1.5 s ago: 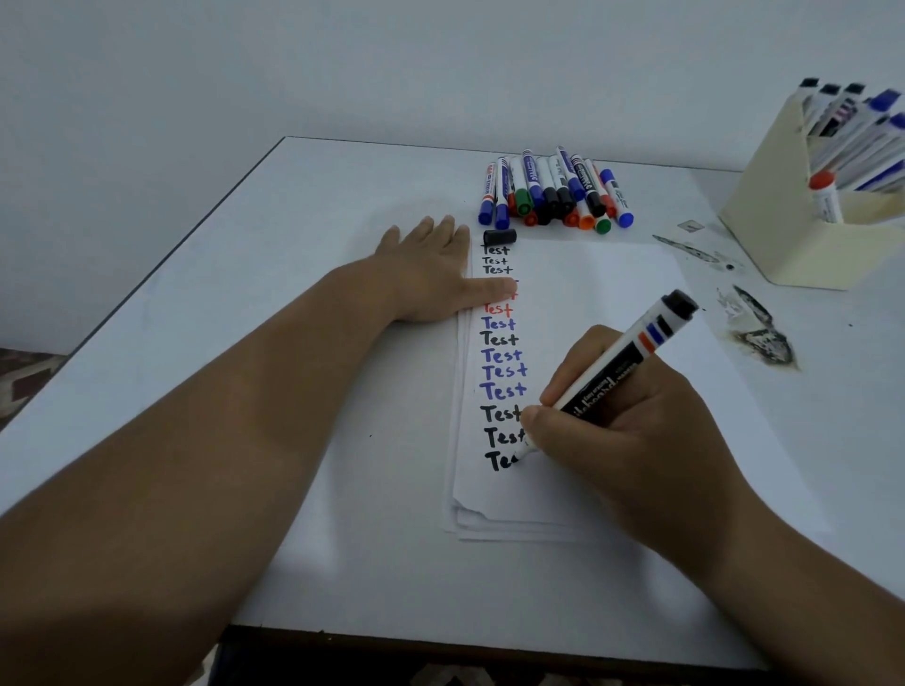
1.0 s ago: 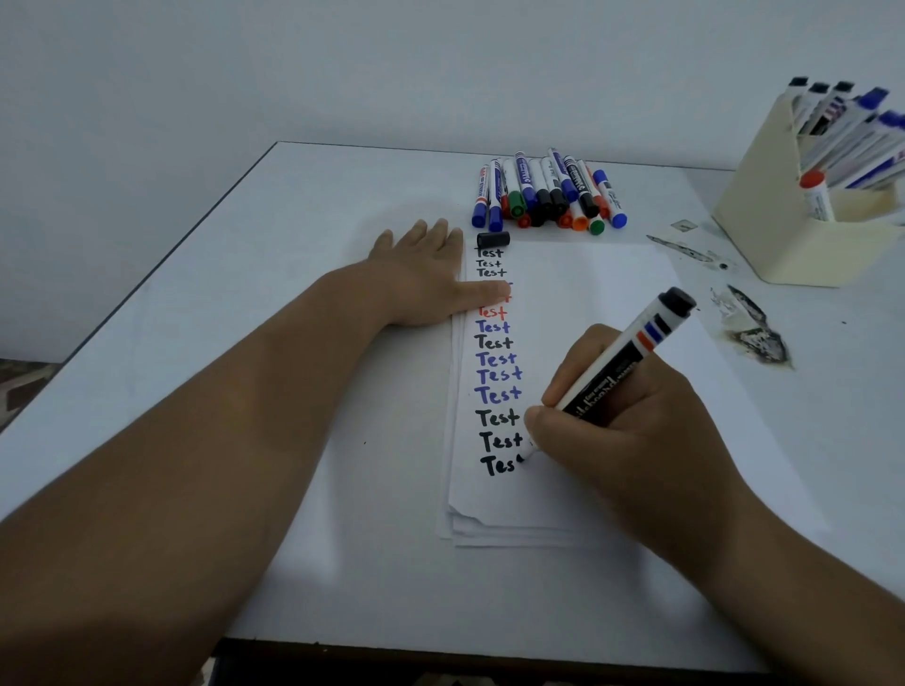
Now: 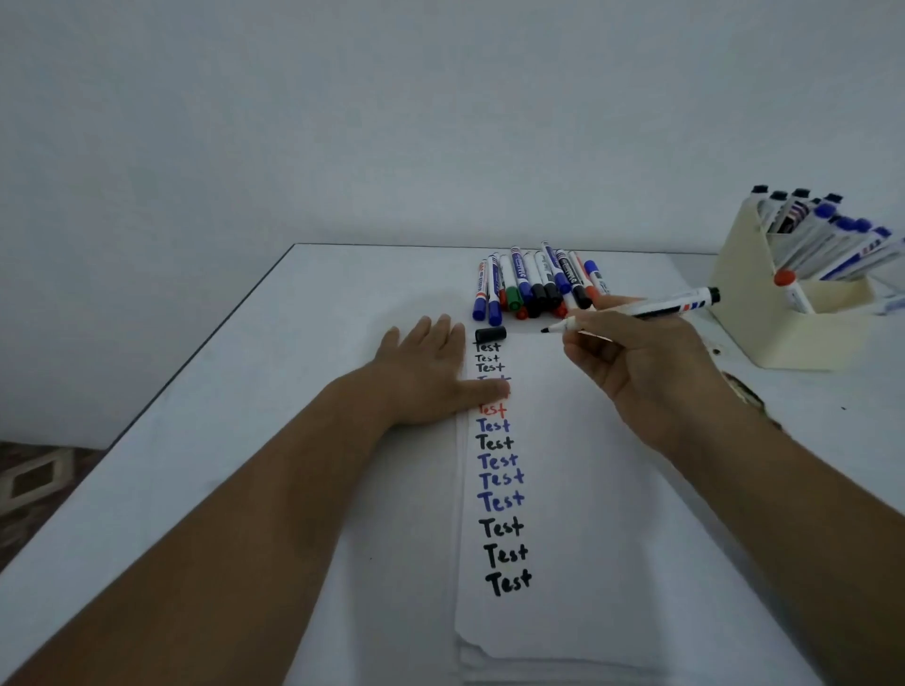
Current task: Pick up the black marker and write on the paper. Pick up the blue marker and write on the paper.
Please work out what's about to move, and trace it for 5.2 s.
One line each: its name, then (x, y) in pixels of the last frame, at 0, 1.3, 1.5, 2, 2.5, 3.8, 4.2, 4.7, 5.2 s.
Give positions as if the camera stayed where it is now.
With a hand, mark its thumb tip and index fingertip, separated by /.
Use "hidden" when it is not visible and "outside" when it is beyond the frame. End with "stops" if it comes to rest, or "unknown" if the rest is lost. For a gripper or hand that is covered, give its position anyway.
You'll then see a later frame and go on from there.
black marker: (632, 311) (605, 325) (601, 328) (586, 330) (587, 330) (864, 136) (813, 201) hidden hidden
black marker cap: (489, 335) (503, 331) (506, 332) (509, 336) (516, 340) hidden hidden hidden hidden
left hand: (505, 385)/(459, 323) (494, 326)/(509, 320) (497, 328)/(514, 320) (497, 330)/(516, 334) (512, 334)/(522, 324) (520, 344)/(483, 305) (519, 347)/(472, 302) (524, 348)/(474, 301) (515, 327)/(484, 294)
right hand: (575, 319)/(585, 301) (599, 318)/(606, 313) (592, 322)/(595, 314) (581, 324)/(580, 319) (583, 319)/(575, 317) (874, 127)/(877, 75) (841, 175)/(821, 160) (607, 304)/(599, 274) (592, 338)/(584, 315)

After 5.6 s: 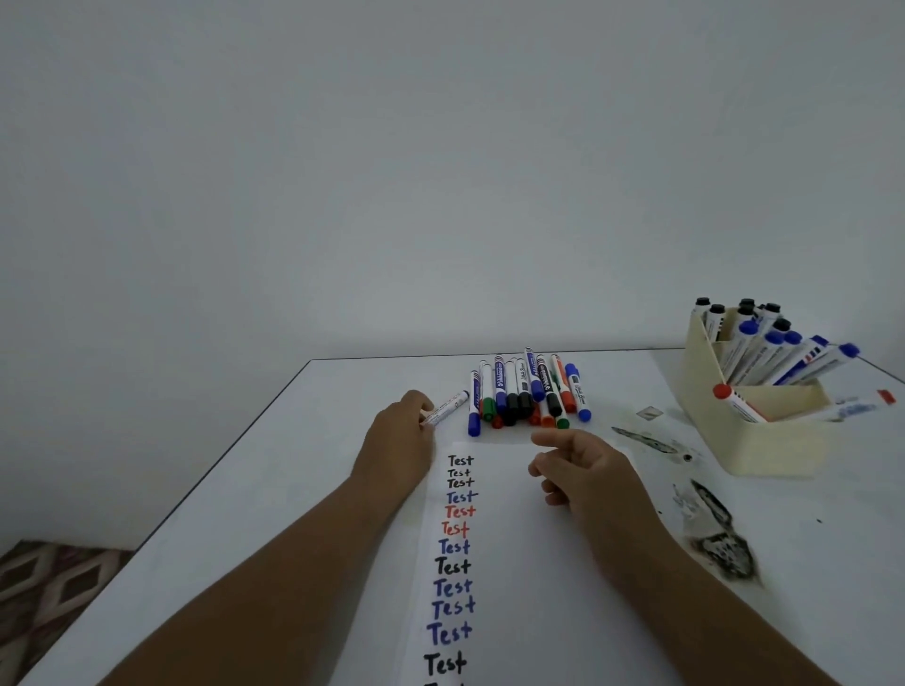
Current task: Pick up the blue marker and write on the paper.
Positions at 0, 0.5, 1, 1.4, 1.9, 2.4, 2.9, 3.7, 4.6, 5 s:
white marker with blue ends and red band: (443, 410) (510, 427) (519, 458) (526, 456) (531, 452) (531, 451) (543, 444) (533, 466) (490, 667) (500, 660)
left hand: (426, 421)/(430, 413) (473, 446)/(483, 414) (481, 471)/(484, 484) (493, 470)/(490, 493) (506, 467)/(487, 505) (495, 467)/(486, 488) (504, 472)/(511, 450) (473, 481)/(470, 448) (478, 487)/(468, 466) (477, 487)/(468, 466)
right hand: (543, 454)/(533, 435) (531, 429)/(539, 403) (533, 452)/(509, 447) (540, 437)/(519, 445) (544, 429)/(531, 444) (536, 431)/(525, 452) (545, 421)/(527, 443) (499, 453)/(515, 461) outside outside

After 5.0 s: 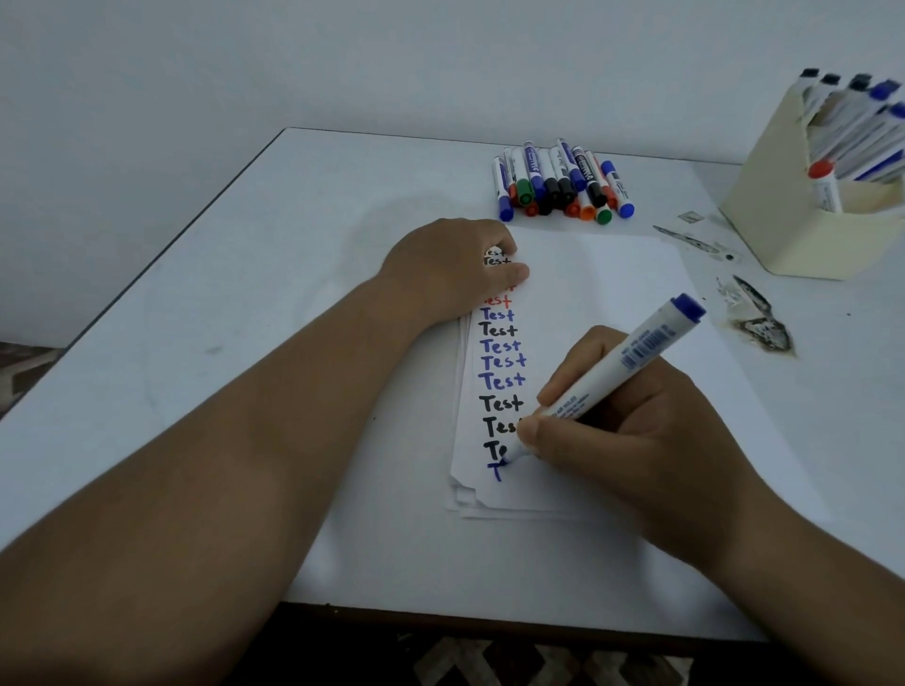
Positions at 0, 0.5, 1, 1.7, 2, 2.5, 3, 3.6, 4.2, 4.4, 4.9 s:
white marker with blue ends and red band: (605, 379) (608, 384) (618, 379) (621, 380) (629, 370) (665, 201) (643, 226) (629, 236) (632, 226) (661, 209) outside
blue marker cap: hidden hidden hidden hidden hidden (491, 226) (515, 231) (532, 233) (548, 235) (578, 237) (806, 72)
left hand: (527, 259)/(510, 244) (527, 260)/(509, 245) (526, 260)/(510, 245) (526, 258)/(509, 242) (527, 264)/(512, 240) (489, 230)/(493, 214) (529, 240)/(524, 221) (536, 239)/(548, 227) (552, 292)/(522, 218) (540, 267)/(506, 235) (537, 274)/(502, 229)
right hand: (516, 424)/(552, 419) (525, 434)/(553, 421) (530, 429)/(560, 418) (544, 432)/(573, 423) (551, 421)/(579, 412) (607, 212)/(624, 194) (615, 222)/(622, 209) (605, 227)/(606, 223) (604, 226)/(605, 218) (634, 210)/(693, 159) outside

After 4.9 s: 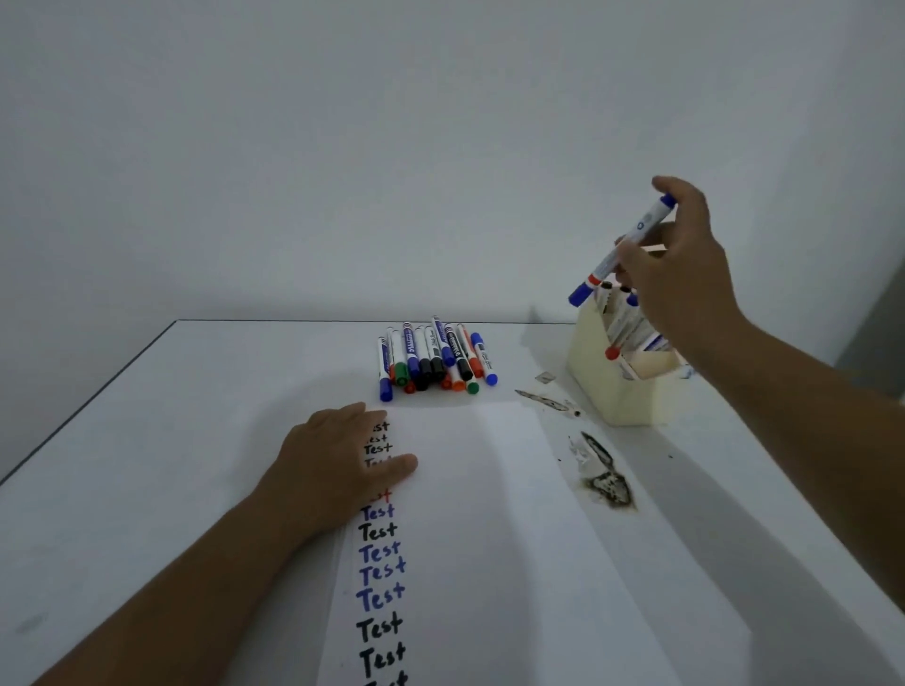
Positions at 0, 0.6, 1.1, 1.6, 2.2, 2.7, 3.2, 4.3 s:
white marker with blue ends and red band: (624, 250) (625, 304) hidden hidden hidden hidden hidden hidden
blue-labelled striped whiteboard marker: (383, 368) (383, 368) (383, 368) (383, 368) (383, 368) (374, 359) (331, 336) (471, 407)
blue marker cap: (386, 390) (386, 390) (386, 390) (386, 390) (386, 390) (357, 380) (310, 374) hidden
left hand: (413, 458)/(383, 410) (412, 454)/(383, 409) (414, 453)/(385, 408) (415, 451)/(386, 404) (420, 419)/(392, 374) (369, 376)/(352, 346) (305, 374)/(311, 364) (432, 428)/(432, 408)
right hand: (630, 237)/(656, 183) (639, 276)/(618, 268) (580, 297)/(567, 268) (455, 409)/(447, 374) (458, 407)/(456, 377) (459, 407)/(456, 379) (459, 403)/(458, 378) (459, 388)/(450, 398)

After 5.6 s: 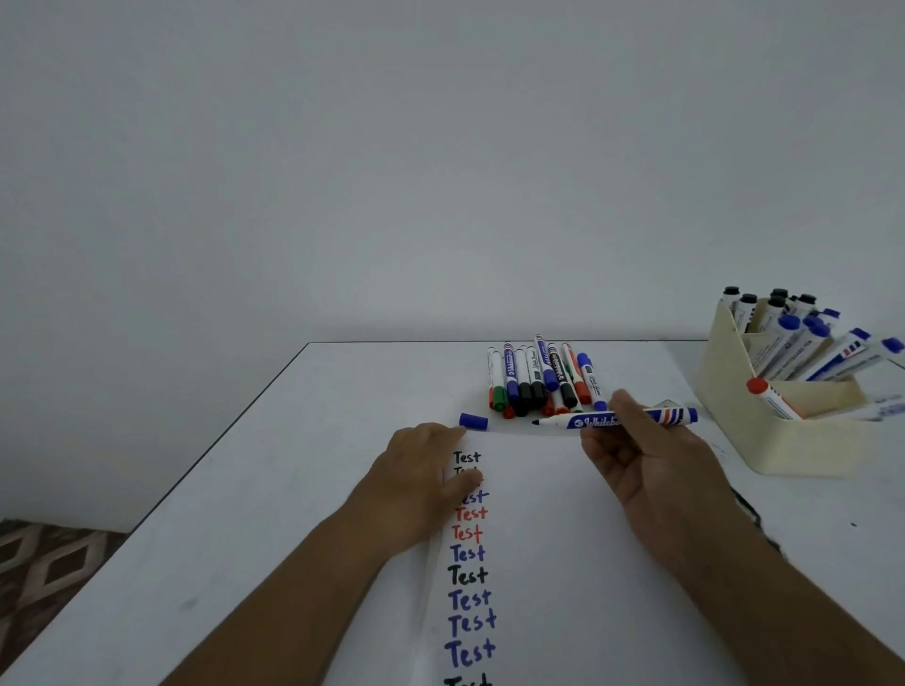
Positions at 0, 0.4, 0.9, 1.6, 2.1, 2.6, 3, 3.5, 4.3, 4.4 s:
blue-labelled striped whiteboard marker: (617, 419) (611, 396) (580, 370) (555, 403) (546, 408) (544, 407) (552, 408) (548, 411) (557, 407) (556, 407)
left hand: (480, 468)/(460, 417) (481, 466)/(468, 428) (484, 469)/(470, 429) (480, 463)/(467, 425) (463, 448)/(467, 425) (464, 447)/(466, 424) (462, 449)/(466, 426) (454, 444)/(465, 425) stops
right hand: (612, 394)/(601, 403) (586, 390)/(590, 384) (552, 363)/(555, 362) (513, 410)/(531, 396) (507, 414)/(524, 412) (505, 417)/(522, 416) (516, 413)/(533, 407) (509, 419)/(526, 418) (522, 418)/(537, 409) (520, 421)/(534, 411)

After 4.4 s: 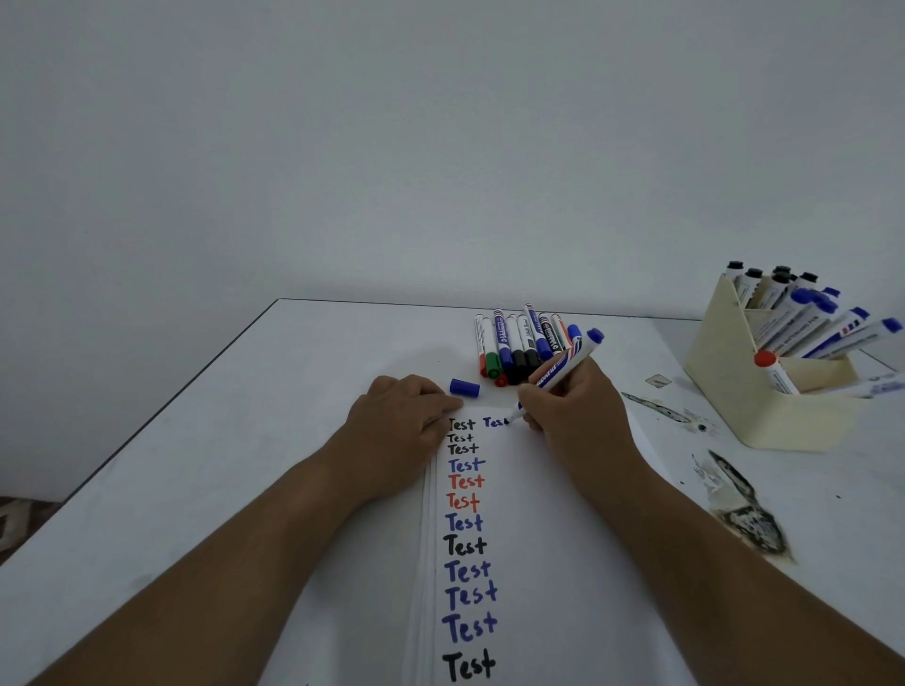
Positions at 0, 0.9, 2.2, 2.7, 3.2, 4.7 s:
blue-labelled striped whiteboard marker: (556, 375) (584, 370) (545, 369) (530, 376) (530, 370) (788, 305)
left hand: (447, 408)/(456, 391) (447, 385)/(432, 364) (456, 386)/(467, 376) (448, 385)/(466, 391) (467, 376)/(469, 377) (486, 407)/(476, 406)
right hand: (519, 388)/(532, 378) (549, 367)/(554, 358) (531, 365)/(554, 351) (508, 379)/(539, 369) (512, 372)/(541, 361) (821, 270)/(802, 240)

